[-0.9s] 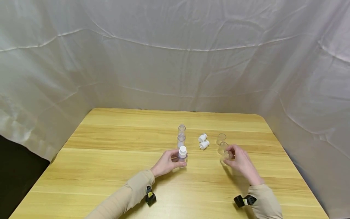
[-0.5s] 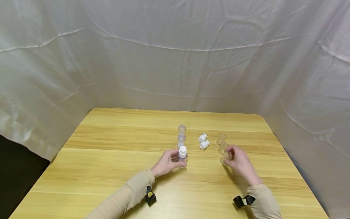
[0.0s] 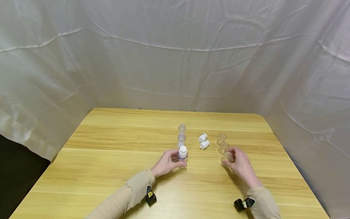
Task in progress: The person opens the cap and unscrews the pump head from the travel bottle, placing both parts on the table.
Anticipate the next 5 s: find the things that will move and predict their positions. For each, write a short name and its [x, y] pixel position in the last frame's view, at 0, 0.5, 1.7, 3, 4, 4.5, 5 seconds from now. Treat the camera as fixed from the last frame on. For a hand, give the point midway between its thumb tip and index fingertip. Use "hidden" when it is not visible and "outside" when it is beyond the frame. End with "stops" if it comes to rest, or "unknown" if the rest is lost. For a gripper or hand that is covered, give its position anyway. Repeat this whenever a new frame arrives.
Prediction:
right hand: [227, 157] [218, 168] [182, 151] stops

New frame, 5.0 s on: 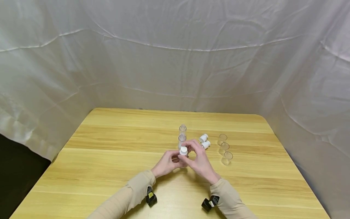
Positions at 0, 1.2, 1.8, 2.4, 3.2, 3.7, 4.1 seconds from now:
right hand: [181, 151] [181, 152] [181, 151] [181, 152] [180, 151] [181, 152] [188, 147]

